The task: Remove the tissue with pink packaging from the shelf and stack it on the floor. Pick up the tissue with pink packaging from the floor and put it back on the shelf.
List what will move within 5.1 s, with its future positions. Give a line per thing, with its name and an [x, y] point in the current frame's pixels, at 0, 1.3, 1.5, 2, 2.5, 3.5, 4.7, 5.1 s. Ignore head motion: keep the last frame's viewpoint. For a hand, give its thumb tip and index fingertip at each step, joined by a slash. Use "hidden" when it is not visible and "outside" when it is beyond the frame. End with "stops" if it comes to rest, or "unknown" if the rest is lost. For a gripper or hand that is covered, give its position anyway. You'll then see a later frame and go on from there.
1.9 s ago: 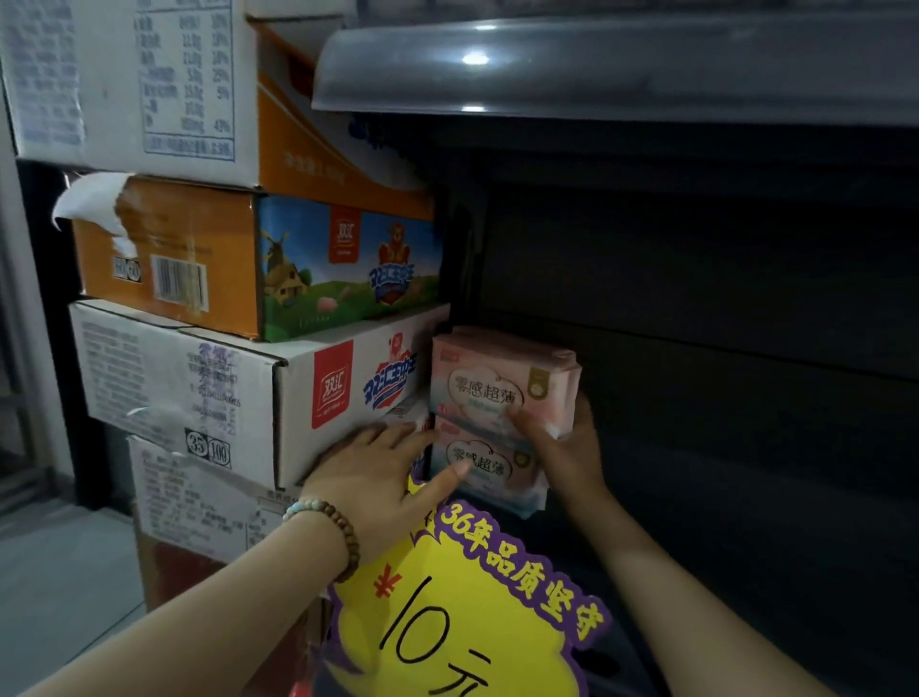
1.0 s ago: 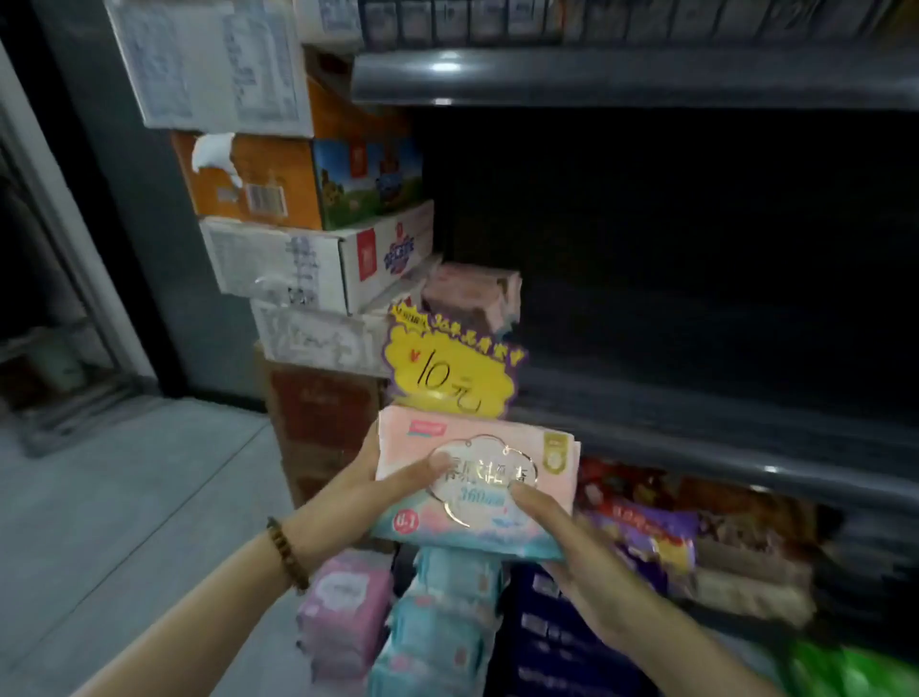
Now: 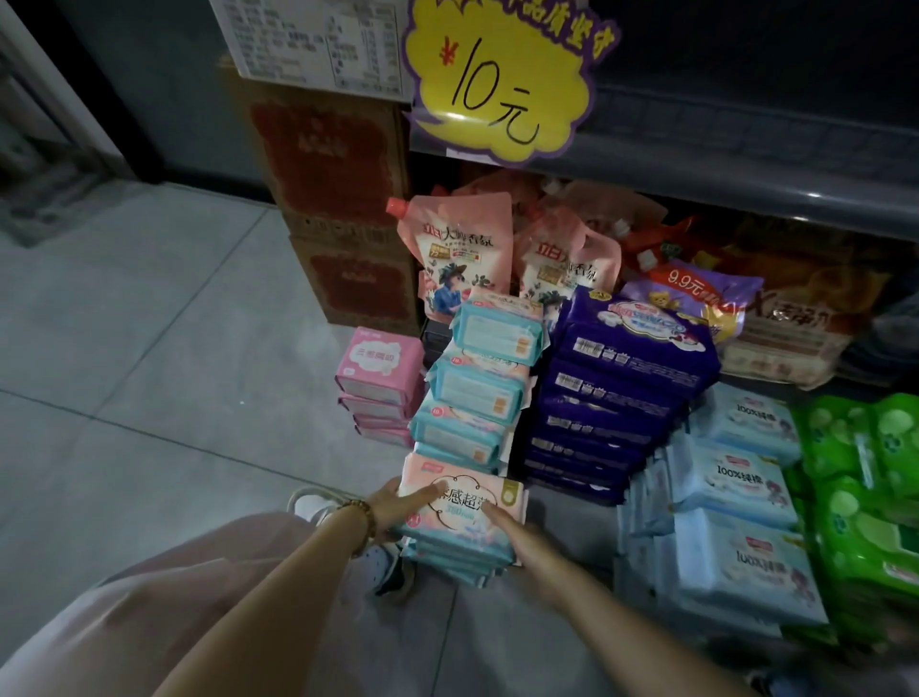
pink and teal tissue pack: [462, 506] hidden hidden hidden hidden [461, 546] stops
pink and teal tissue pack: outside outside outside outside outside [521, 398] [461, 467] [460, 468]
left hand: [448, 482]/[439, 497] outside outside outside/[492, 10] outside/[490, 28] [489, 370]/[472, 379] [447, 435]/[419, 436] [449, 427]/[408, 415]
right hand: [484, 511]/[474, 525] outside outside [506, 13]/outside outside [558, 394]/[578, 355] [484, 476]/[493, 458] [498, 465]/[528, 447]

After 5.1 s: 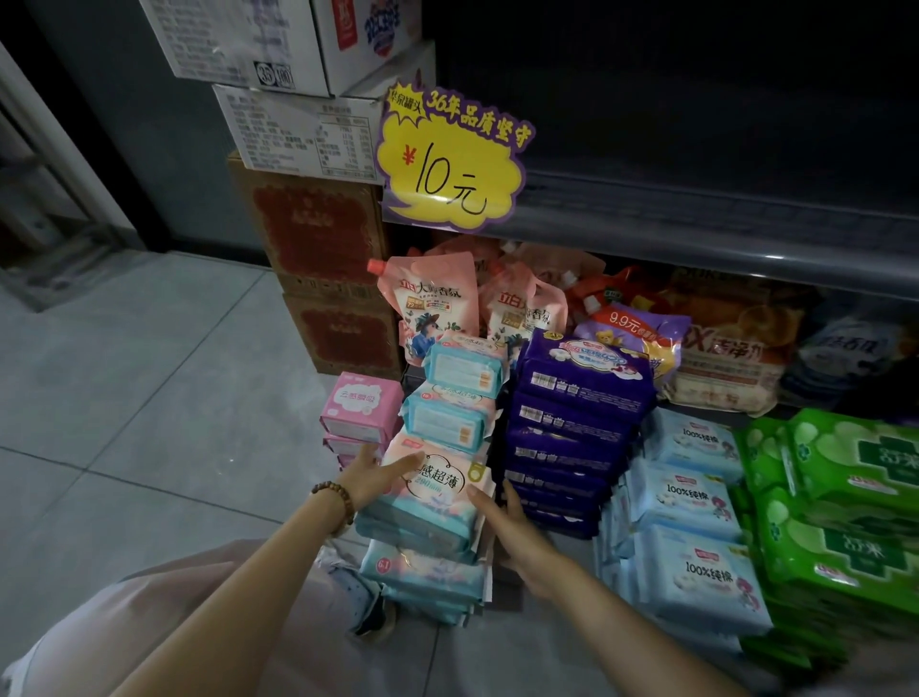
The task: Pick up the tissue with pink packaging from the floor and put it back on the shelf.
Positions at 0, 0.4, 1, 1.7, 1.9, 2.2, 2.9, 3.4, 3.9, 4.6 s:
left hand: [420, 455]/[385, 449] [524, 387]/[491, 338] [825, 406]/[765, 403] [868, 453]/[820, 444] [897, 439]/[764, 392] outside outside/[894, 511] outside outside outside
right hand: [460, 484]/[494, 474] [569, 445]/[577, 418] outside [911, 454]/[861, 450] outside/[883, 444] outside outside outside outside outside

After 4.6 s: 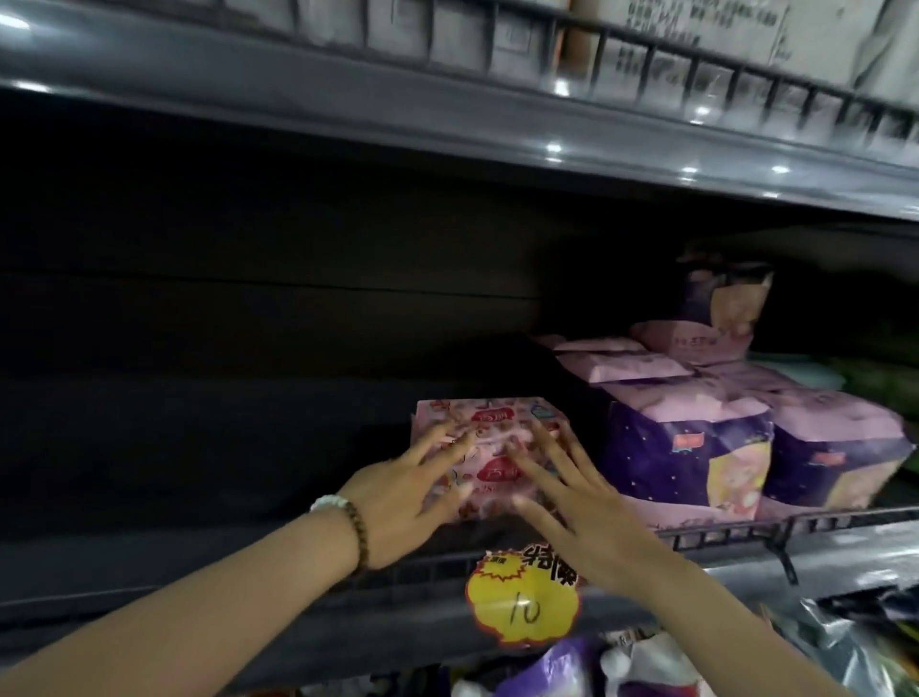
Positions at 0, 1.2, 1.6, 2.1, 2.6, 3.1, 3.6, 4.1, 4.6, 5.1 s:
pink patterned tissue pack: [488, 457] [472, 390] stops
pink patterned tissue pack: outside outside outside outside outside outside [506, 456] [488, 478] [490, 441] [492, 421]
left hand: [472, 484]/[480, 426] [500, 593]/[483, 491] outside outside outside outside [407, 430]/[413, 404] [445, 483]/[444, 411] [477, 451]/[464, 401] [474, 492]/[464, 420]
right hand: [517, 497]/[506, 435] [563, 605]/[542, 515] outside outside outside outside [544, 504]/[590, 405] [537, 491]/[536, 419] [516, 470]/[516, 412] [558, 497]/[562, 429]

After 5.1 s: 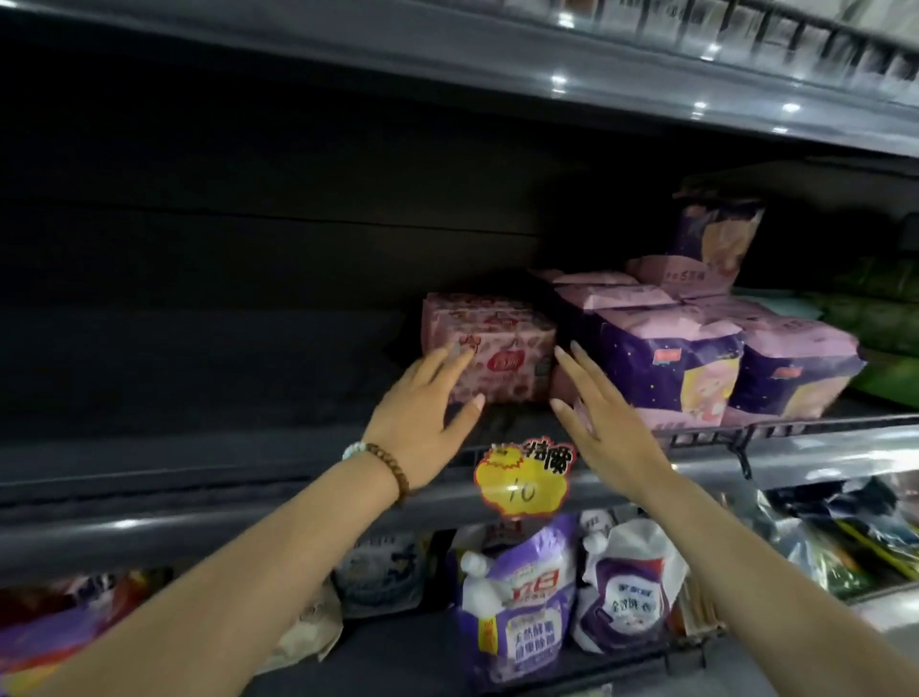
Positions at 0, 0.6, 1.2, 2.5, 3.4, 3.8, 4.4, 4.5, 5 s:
long pink patterned tissue pack: outside outside outside [443, 537] [508, 399] [514, 396] [505, 393] stops
left hand: [482, 392]/[472, 335] outside outside [391, 506]/[363, 452] [476, 407]/[481, 341] [490, 399]/[482, 346] outside/[490, 688] outside outside
right hand: [552, 399]/[557, 344] outside outside [546, 603]/[507, 580] [551, 420]/[549, 373] [559, 447]/[555, 391] outside/[577, 683] outside outside

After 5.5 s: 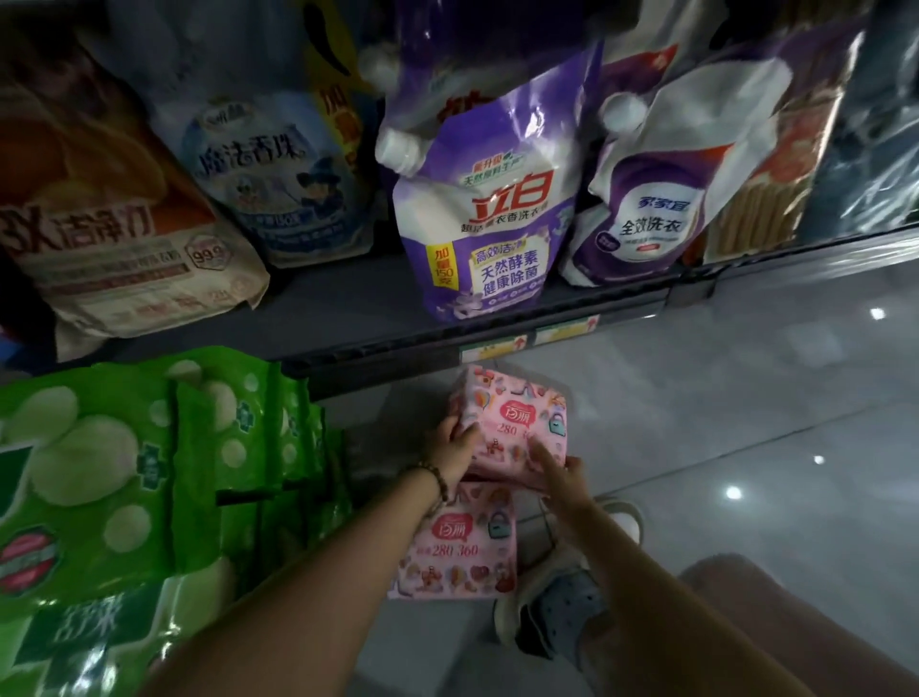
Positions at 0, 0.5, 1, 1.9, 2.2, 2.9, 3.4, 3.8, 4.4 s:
pink patterned tissue pack: [511, 424] [723, 407] hidden hidden hidden hidden hidden hidden hidden
pink patterned tissue pack: [457, 543] [457, 543] [457, 543] [457, 543] [457, 543] [457, 543] [457, 543] [457, 543] [441, 523]
left hand: [480, 418]/[473, 420] [626, 400]/[607, 347] unknown
right hand: [523, 446]/[521, 459] [696, 443]/[711, 438] unknown

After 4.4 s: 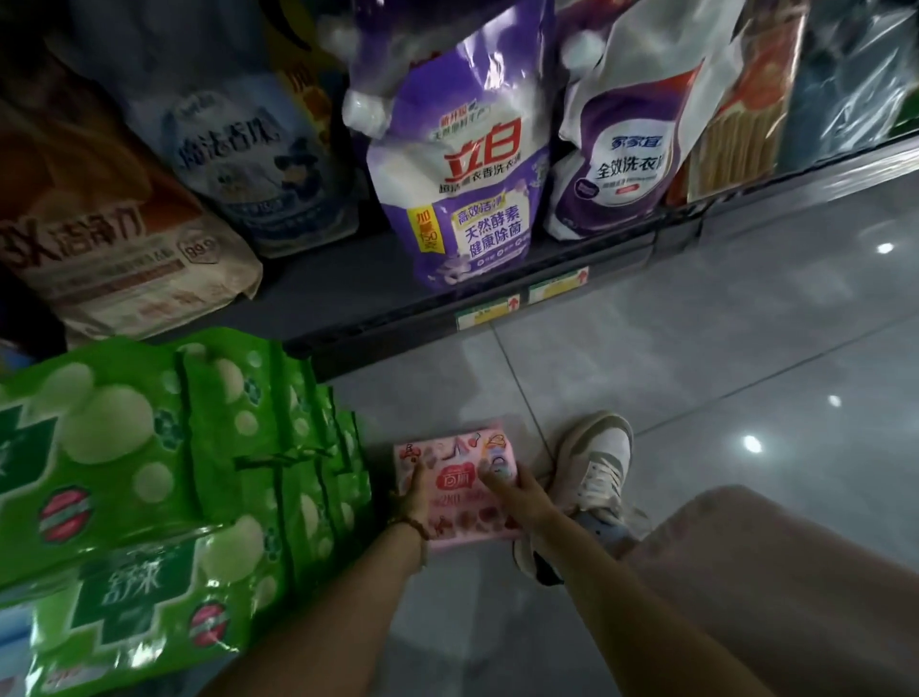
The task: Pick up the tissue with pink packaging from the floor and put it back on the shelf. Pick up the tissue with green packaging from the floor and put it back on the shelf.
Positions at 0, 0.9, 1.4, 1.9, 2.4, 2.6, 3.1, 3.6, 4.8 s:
green tissue pack: [79, 453] [79, 453] [79, 453] [79, 453] [79, 453] [79, 453] [79, 453] outside hidden

